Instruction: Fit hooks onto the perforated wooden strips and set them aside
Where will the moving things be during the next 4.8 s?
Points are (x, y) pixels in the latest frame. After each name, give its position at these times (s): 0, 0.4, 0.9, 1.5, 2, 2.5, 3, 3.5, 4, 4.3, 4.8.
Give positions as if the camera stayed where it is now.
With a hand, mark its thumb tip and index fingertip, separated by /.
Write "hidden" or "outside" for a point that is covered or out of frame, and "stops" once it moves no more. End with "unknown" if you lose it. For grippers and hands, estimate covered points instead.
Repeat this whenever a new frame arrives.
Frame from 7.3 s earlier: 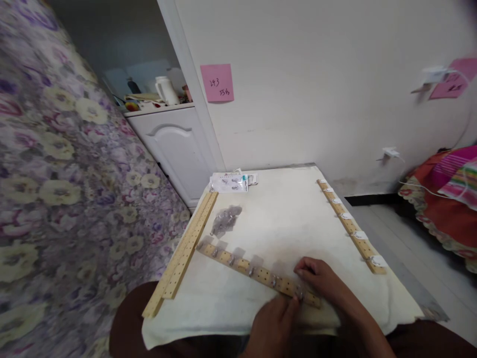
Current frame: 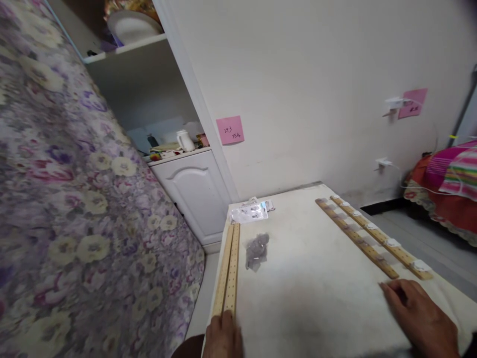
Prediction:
perforated wooden strip: hidden (234, 271) (263, 263) (295, 284) (293, 289) (297, 285) (298, 282) (298, 282) (297, 282) (300, 285) (293, 283)
right hand: (385, 284)/(390, 293) (385, 284)/(389, 292) (385, 282)/(390, 293) (375, 279)/(370, 272) (342, 258)/(338, 245) (355, 269)/(352, 264) (366, 275)/(363, 272) (367, 276)/(362, 275) (369, 279)/(363, 277) (367, 279)/(365, 277) (292, 253)/(294, 255)

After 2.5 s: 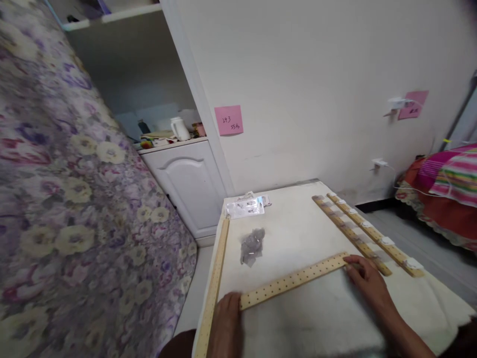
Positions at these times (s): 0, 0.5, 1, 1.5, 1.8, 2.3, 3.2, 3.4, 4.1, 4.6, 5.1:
clear adhesive hook: hidden hidden hidden hidden hidden hidden (261, 239) (254, 241) (239, 262) (241, 269) (239, 280)
left hand: (229, 316)/(240, 294) (237, 304)/(239, 284) (239, 300)/(239, 283) (237, 296)/(240, 281) (239, 299)/(241, 285) (222, 260)/(226, 255) unknown
right hand: (350, 266)/(346, 261) (360, 272)/(357, 269) (361, 273)/(356, 272) (363, 276)/(357, 274) (361, 276)/(358, 273) (289, 249)/(290, 252) (261, 237)/(265, 242) (254, 241)/(257, 245) (240, 263)/(244, 262) (241, 267)/(242, 265) (242, 279)/(239, 274)

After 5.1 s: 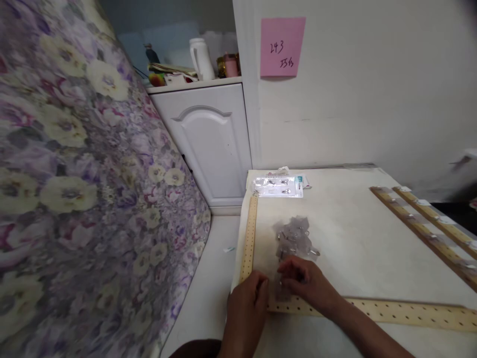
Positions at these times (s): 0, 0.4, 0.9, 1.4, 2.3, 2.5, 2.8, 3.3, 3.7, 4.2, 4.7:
perforated wooden strip: (369, 311) (369, 311) (369, 311) (369, 311) (369, 311) (369, 311) (369, 311) (369, 311) (369, 311) (374, 315) (383, 321)
clear adhesive hook: (281, 283) (277, 293) (276, 296) (269, 318) (272, 299) (272, 299) (271, 298) (270, 301) (277, 311) (284, 355) (284, 355)
left hand: (266, 281)/(270, 292) (265, 281)/(271, 289) (263, 281)/(269, 288) (254, 286)/(261, 288) (267, 312)/(270, 304) (265, 310)/(270, 305) (265, 310)/(270, 305) (266, 306)/(270, 304) (266, 306)/(272, 309) (260, 310)/(263, 296) (255, 303)/(254, 291)
right hand: (285, 283)/(280, 275) (285, 287)/(281, 284) (285, 286)/(281, 284) (278, 289)/(278, 288) (278, 286)/(276, 284) (279, 288)/(274, 283) (281, 293)/(273, 282) (278, 301)/(273, 283) (278, 302)/(273, 282) (342, 308)/(336, 289) (370, 325)/(364, 316)

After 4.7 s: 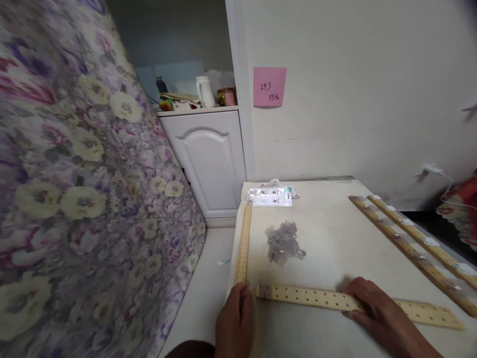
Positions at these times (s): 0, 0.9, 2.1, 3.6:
perforated wooden strip: (356, 303) (340, 312) stops
clear adhesive hook: hidden (305, 257) (287, 273) (287, 282)
left hand: (250, 295)/(249, 287) (284, 300)/(292, 302) (277, 299)/(282, 298) (273, 297)/(279, 302)
right hand: (347, 311)/(343, 304) (312, 262)/(313, 262) (294, 268)/(294, 271) (290, 273)/(290, 274)

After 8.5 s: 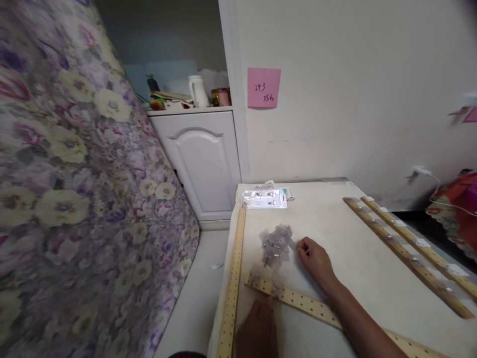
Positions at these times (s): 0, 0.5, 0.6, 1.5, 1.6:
clear adhesive hook: (294, 245) (310, 262) (309, 267) (322, 310) (322, 312)
right hand: (301, 250)/(301, 253) (317, 260)/(320, 266) (316, 264)/(317, 270) (317, 296)/(313, 293) (318, 300)/(313, 296)

